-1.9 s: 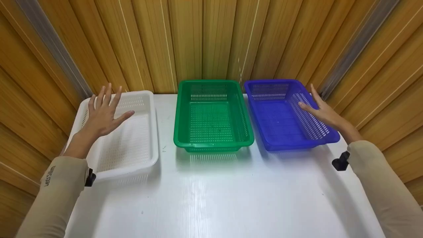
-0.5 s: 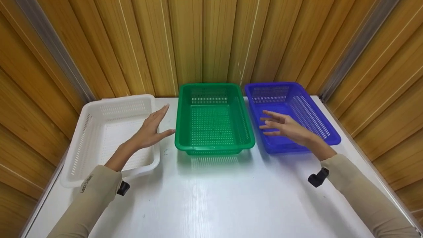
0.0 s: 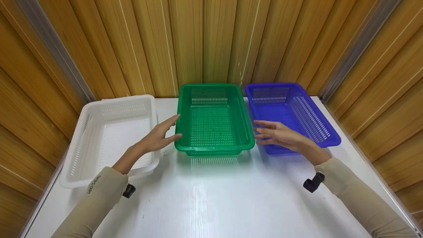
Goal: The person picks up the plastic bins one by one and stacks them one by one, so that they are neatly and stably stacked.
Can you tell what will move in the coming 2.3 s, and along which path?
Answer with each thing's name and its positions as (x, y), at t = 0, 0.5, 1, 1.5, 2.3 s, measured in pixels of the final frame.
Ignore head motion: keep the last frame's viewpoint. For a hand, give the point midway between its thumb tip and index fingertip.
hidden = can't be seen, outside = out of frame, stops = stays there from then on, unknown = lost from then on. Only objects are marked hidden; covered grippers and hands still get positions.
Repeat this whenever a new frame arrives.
left hand: (184, 127) (187, 130) (186, 131) (186, 135) (180, 129)
right hand: (260, 128) (256, 134) (253, 135) (251, 137) (254, 128)

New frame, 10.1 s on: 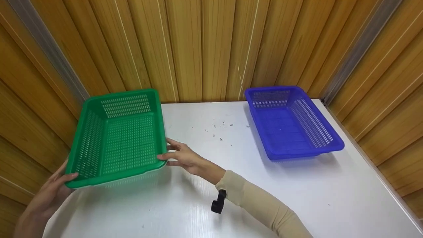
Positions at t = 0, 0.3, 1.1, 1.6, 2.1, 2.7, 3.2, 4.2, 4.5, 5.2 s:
green plastic basket: (121, 138) (126, 136) (138, 133) (153, 130) (170, 126) (181, 124) (194, 127) (199, 125) stops
white plastic basket: (121, 180) (126, 178) (138, 175) (154, 173) (171, 168) (181, 164) (194, 165) (199, 163) stops
left hand: (78, 165) (84, 163) (99, 157) (116, 152) (134, 145) (148, 144) (162, 146) (167, 141) (158, 134) (210, 126)
right hand: (163, 149) (169, 147) (182, 145) (197, 144) (212, 141) (223, 140) (235, 144) (239, 143) (243, 141) (282, 125)

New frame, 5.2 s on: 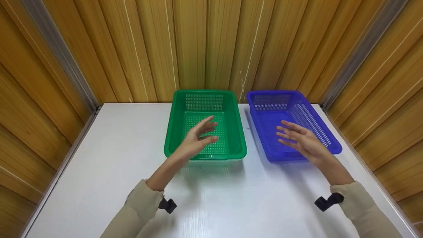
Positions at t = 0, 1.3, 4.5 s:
blue plastic basket: (290, 125) (291, 125) (300, 112)
left hand: (219, 128) (275, 150) (269, 126)
right hand: (286, 129) (332, 138) unknown

